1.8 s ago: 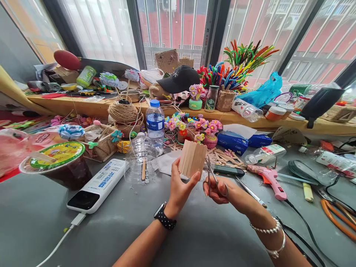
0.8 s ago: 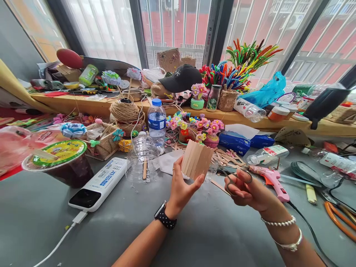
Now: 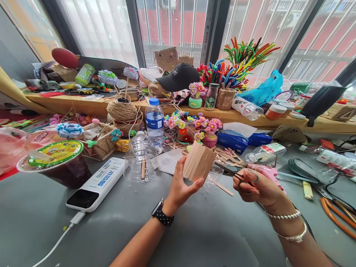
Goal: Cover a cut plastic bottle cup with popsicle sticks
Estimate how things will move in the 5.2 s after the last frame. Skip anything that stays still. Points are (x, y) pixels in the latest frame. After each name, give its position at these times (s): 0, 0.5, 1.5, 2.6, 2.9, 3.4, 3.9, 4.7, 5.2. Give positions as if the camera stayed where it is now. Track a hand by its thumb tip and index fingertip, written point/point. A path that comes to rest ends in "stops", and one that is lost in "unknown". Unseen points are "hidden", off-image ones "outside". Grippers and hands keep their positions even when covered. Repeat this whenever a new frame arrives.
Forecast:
cut plastic bottle cup with popsicle sticks: (200, 164) (194, 159) (192, 160) (196, 162) (195, 162) (196, 163) (196, 170) stops
small metal scissors: (236, 175) (218, 175) (209, 170) (213, 173) (214, 175) (215, 175) (211, 177) (217, 180) (216, 177)
left hand: (201, 178)/(189, 157) (198, 172)/(186, 158) (196, 172)/(180, 155) (199, 174)/(188, 158) (200, 175)/(188, 158) (200, 174)/(191, 160) (202, 175)/(193, 164) (204, 174)/(193, 163) (203, 174)/(190, 160)
right hand: (243, 172)/(248, 189) (215, 183)/(230, 190) (206, 179)/(219, 180) (212, 181)/(221, 185) (213, 180)/(223, 186) (211, 181)/(224, 188) (213, 185)/(223, 189) (219, 178)/(227, 185) (220, 175)/(228, 183)

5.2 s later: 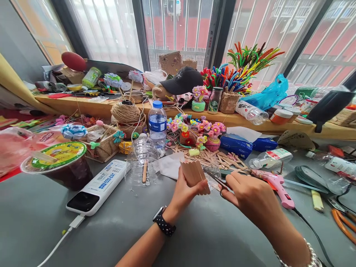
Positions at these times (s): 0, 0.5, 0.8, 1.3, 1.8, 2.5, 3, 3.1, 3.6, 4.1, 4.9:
small metal scissors: (220, 183) (219, 184) (216, 180) (216, 179) (217, 182) (217, 183) (218, 183) (217, 183) (214, 182) (212, 180) (219, 184)
right hand: (224, 182)/(232, 190) (225, 182)/(230, 191) (220, 183)/(224, 190) (220, 185)/(227, 192) (223, 186)/(226, 190) (226, 187)/(229, 194) (224, 187)/(228, 192) (222, 186)/(226, 192) (219, 186)/(224, 195) (216, 188)/(224, 197) (223, 188)/(227, 190)

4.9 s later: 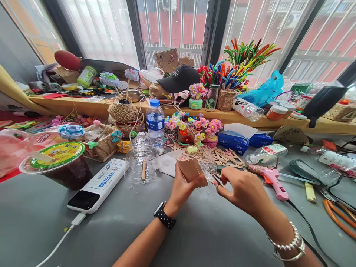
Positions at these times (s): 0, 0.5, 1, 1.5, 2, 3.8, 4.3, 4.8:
small metal scissors: (216, 179) (216, 180) (214, 179) (216, 186) (223, 183) (232, 202) (230, 202) (224, 195)
right hand: (220, 183)/(225, 184) (219, 184)/(223, 186) (215, 186)/(222, 189) (209, 195)/(225, 199) (223, 190)/(232, 201) (234, 228)/(248, 213) (227, 213)/(244, 209) (222, 201)/(238, 206)

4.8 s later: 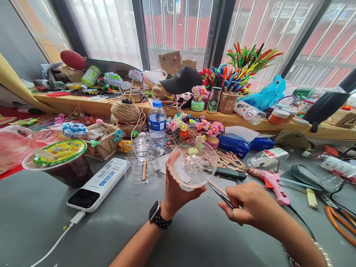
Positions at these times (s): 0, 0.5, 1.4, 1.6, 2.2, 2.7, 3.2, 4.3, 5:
cut plastic bottle cup with popsicle sticks: hidden (194, 171) (200, 176) (203, 168) (202, 162) (190, 157) (190, 158) (190, 160) (189, 162)
small metal scissors: (224, 198) (218, 180) (229, 173) (236, 166) (233, 171) (237, 167) (218, 171) stops
right hand: (222, 204)/(238, 210) (218, 183)/(231, 193) (219, 176)/(219, 174) (223, 169)/(225, 175) (221, 169)/(217, 179) (224, 168)/(219, 177) (215, 174)/(229, 176) (218, 173)/(229, 181) (224, 172)/(230, 181)

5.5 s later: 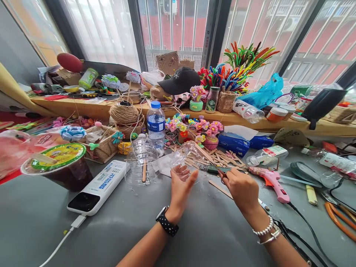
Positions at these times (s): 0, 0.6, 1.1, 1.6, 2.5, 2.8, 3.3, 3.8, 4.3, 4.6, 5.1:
small metal scissors: (220, 172) (215, 171) (217, 171) (216, 172) (217, 171) (218, 172) (218, 172) (217, 171) (218, 171) (219, 172) (237, 164)
left hand: (195, 170)/(182, 166) (197, 171)/(180, 164) (194, 170)/(180, 163) (194, 170)/(182, 164) (192, 169)/(182, 164) (195, 171)/(182, 164) (195, 171)/(184, 164) (189, 167)/(183, 163) (195, 170)/(182, 163) (195, 170)/(183, 164) (189, 166)/(181, 163)
right hand: (222, 171)/(229, 182) (214, 173)/(224, 189) (216, 173)/(226, 180) (216, 174)/(225, 182) (215, 175)/(226, 182) (217, 174)/(227, 183) (219, 172)/(229, 183) (218, 174)/(230, 181) (219, 173)/(230, 182) (220, 173)/(230, 183) (223, 166)/(226, 181)

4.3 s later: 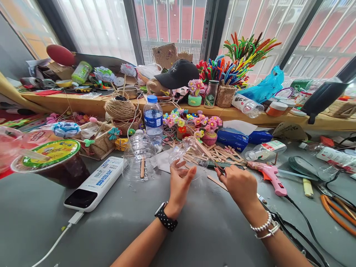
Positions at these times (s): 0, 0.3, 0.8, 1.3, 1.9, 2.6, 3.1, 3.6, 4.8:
cut plastic bottle cup with popsicle sticks: (189, 156) (189, 157) (192, 156) (202, 154) (201, 154) (195, 155) (193, 158) (188, 155) (179, 155)
small metal scissors: (217, 166) (218, 167) (236, 159) (234, 161) (233, 164) (227, 165) (228, 166) (220, 171) (202, 180)
left hand: (194, 165)/(181, 159) (194, 166)/(181, 160) (187, 161)/(179, 159) (185, 161)/(189, 155) (184, 162)/(197, 160) (190, 162)/(194, 158) (187, 161)/(192, 158) (188, 161)/(191, 157) (195, 169)/(196, 160)
right hand: (218, 168)/(229, 177) (218, 169)/(228, 178) (222, 161)/(224, 176) (222, 162)/(221, 169) (217, 164)/(214, 167) (214, 165)/(209, 175) (215, 169)/(209, 170) (217, 178)/(209, 180) (199, 181)/(203, 208)

